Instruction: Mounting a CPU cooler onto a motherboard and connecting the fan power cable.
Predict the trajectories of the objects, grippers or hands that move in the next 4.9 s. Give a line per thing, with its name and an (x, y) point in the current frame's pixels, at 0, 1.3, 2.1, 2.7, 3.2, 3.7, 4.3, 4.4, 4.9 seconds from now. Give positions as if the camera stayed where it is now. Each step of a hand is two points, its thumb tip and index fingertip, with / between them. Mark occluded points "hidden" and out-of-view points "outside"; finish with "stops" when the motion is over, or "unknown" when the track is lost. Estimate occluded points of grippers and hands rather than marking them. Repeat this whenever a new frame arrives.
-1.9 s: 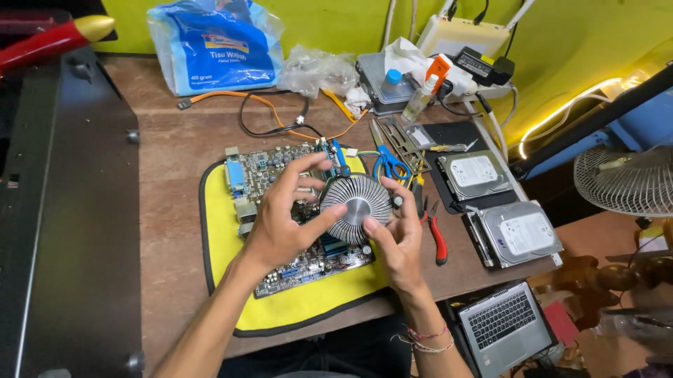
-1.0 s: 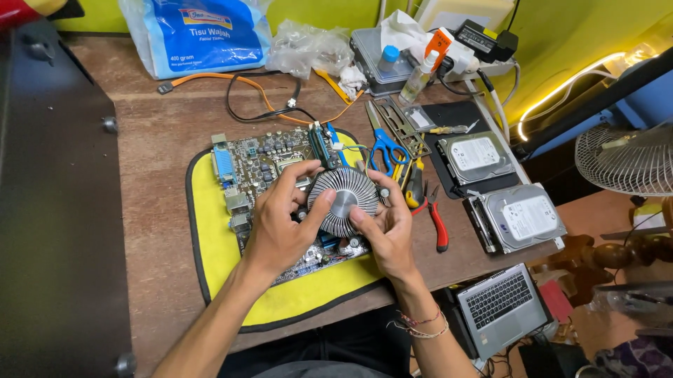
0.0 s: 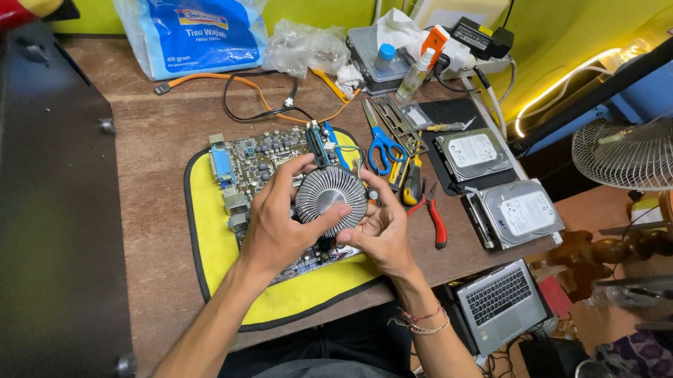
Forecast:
round finned aluminium CPU cooler: (331, 201) (335, 188) (332, 196) (203, 244) (194, 252) (191, 252) (179, 252) stops
left hand: (343, 210)/(307, 158) (345, 224)/(312, 144) (333, 224)/(309, 138) (231, 267)/(135, 221) (220, 278)/(124, 236) (217, 275)/(120, 238) (269, 242)/(265, 212) (298, 225)/(297, 199) (307, 158)/(311, 142)
right hand: (338, 237)/(361, 170) (395, 206)/(367, 182) (384, 195)/(366, 195) (221, 238)/(206, 209) (214, 242)/(190, 218) (219, 240)/(198, 211) (307, 211)/(306, 201) (333, 199)/(332, 192) (360, 120)/(356, 109)

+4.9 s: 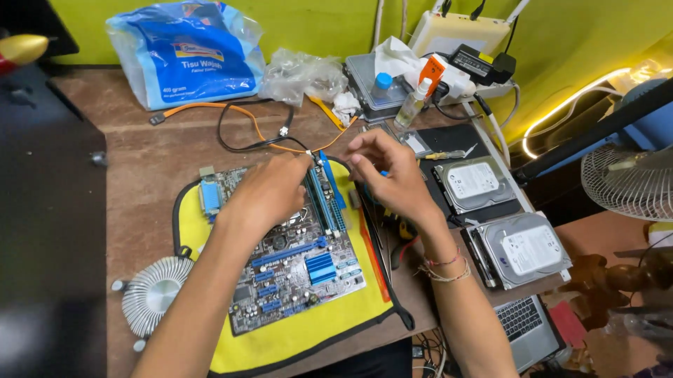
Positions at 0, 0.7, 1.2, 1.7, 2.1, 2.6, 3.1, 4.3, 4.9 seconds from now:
left hand: (300, 194)/(305, 176) (322, 242)/(311, 145) (331, 240)/(310, 147) (329, 240)/(318, 139) (330, 243)/(319, 143) (332, 242)/(319, 136) (330, 243)/(319, 139) (334, 247)/(318, 137) (308, 213)/(287, 146)
right hand: (353, 158)/(349, 147) (339, 217)/(322, 178) (344, 238)/(325, 178) (341, 239)/(326, 175) (342, 239)/(323, 174) (342, 241)/(325, 177) (342, 238)/(325, 175) (337, 233)/(328, 171) (351, 171)/(354, 181)

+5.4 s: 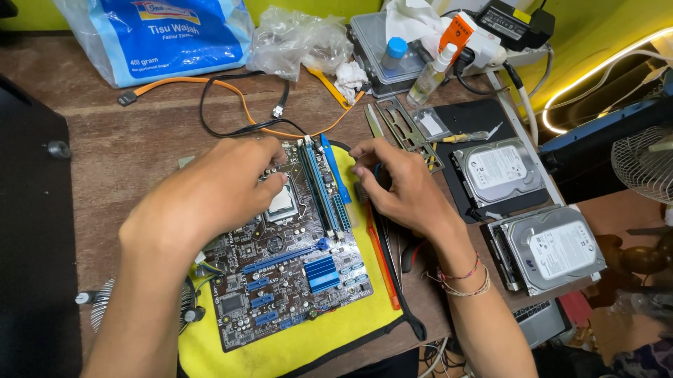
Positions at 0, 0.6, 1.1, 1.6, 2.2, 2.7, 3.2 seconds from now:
left hand: (279, 180)/(271, 181) (272, 176)/(262, 178) (303, 169)/(304, 173) (428, 250)/(416, 135) (439, 229)/(419, 158) (384, 93)/(398, 49) (392, 61)/(414, 42)
right hand: (359, 170)/(352, 158) (359, 171)/(352, 154) (361, 163)/(366, 176) (423, 139)/(430, 109) (482, 191)/(480, 155) (453, 100)/(444, 76) (434, 110)/(429, 92)

